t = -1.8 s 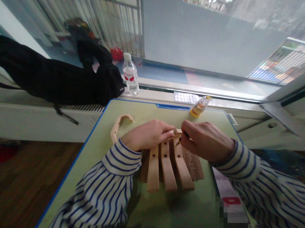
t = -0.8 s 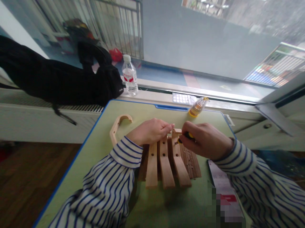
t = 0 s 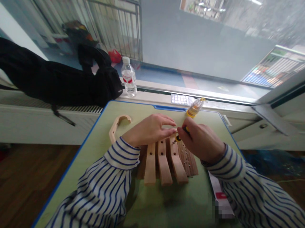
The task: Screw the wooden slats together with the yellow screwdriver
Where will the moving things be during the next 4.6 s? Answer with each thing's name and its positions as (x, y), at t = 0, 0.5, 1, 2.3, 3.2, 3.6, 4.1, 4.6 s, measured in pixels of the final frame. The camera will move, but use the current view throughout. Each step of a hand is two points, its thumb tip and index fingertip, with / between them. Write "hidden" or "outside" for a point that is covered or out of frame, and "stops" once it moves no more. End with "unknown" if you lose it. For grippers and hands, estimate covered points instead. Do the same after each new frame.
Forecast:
yellow and black screwdriver: (181, 135) (182, 131) (179, 132) (180, 130) (184, 130) (184, 130) (184, 129) (186, 129)
left hand: (177, 130)/(179, 128) (179, 139)/(175, 140) (178, 138)/(177, 140) (183, 139)/(178, 140) (182, 139)/(177, 140) (182, 139)/(178, 140) (181, 139)/(177, 141) (184, 137)/(179, 139)
right hand: (180, 129)/(184, 130) (178, 134)/(180, 131) (176, 131)/(178, 131) (179, 134)/(182, 133) (184, 137)/(181, 132) (183, 136)/(181, 132) (180, 135)/(182, 133) (183, 137)/(181, 123)

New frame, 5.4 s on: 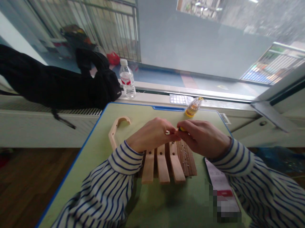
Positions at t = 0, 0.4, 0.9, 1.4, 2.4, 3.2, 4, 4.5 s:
right hand: (179, 134)/(179, 132) (179, 133)/(179, 131) (178, 138)/(175, 121) (180, 136)/(176, 131) (179, 134)/(179, 132) (180, 137)/(183, 136) (178, 135)/(180, 135) (180, 135)/(181, 130)

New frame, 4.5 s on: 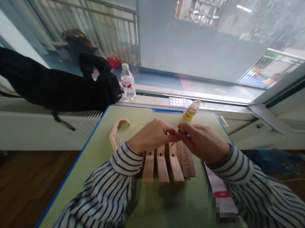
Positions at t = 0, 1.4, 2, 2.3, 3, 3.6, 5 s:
yellow and black screwdriver: (181, 130) (178, 131) (177, 130) (177, 131) (177, 135) (174, 139) (168, 139)
left hand: (180, 137)/(177, 139) (176, 138)/(176, 140) (177, 137)/(175, 139) (176, 138)/(173, 141) (164, 132)/(162, 135) (170, 133)/(170, 137) (167, 132)/(167, 139)
right hand: (179, 136)/(181, 131) (176, 134)/(178, 135) (176, 135)/(177, 134) (177, 136)/(176, 135) (176, 139)/(174, 135) (173, 135)/(176, 136) (169, 137)/(171, 137)

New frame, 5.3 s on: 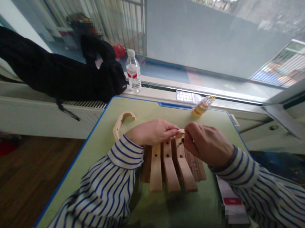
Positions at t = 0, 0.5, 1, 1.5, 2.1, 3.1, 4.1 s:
yellow and black screwdriver: (183, 140) (191, 139) (185, 140) (187, 142) (190, 139) stops
right hand: (187, 136)/(189, 137) (192, 142)/(192, 137) (184, 139)/(189, 140) (189, 138)/(193, 141) (195, 143)/(192, 141) (188, 140)/(190, 138) (190, 136)/(192, 137)

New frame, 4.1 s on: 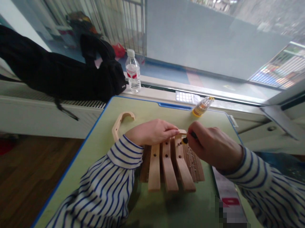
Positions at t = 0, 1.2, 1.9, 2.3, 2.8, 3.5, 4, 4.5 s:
left hand: (178, 132)/(177, 136) (189, 141)/(186, 142) (186, 141)/(187, 143) (187, 140)/(185, 142) (188, 142)/(187, 143) (188, 141)/(186, 142) (191, 143)/(188, 143) (189, 143)/(189, 144)

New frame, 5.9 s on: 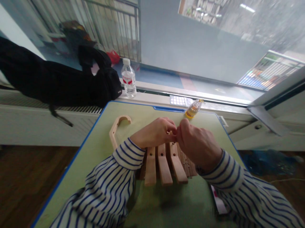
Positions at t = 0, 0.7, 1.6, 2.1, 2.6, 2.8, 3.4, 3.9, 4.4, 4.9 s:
yellow and black screwdriver: (178, 136) (177, 134) (182, 134) (180, 133) (181, 133) (184, 130) stops
right hand: (179, 130)/(183, 132) (176, 136)/(180, 135) (181, 139)/(182, 135) (182, 137)/(182, 135) (182, 133)/(185, 134) (181, 138)/(181, 131) (181, 134)/(180, 131) (180, 132)/(185, 133) (182, 136)/(178, 131) (180, 134)/(183, 132)

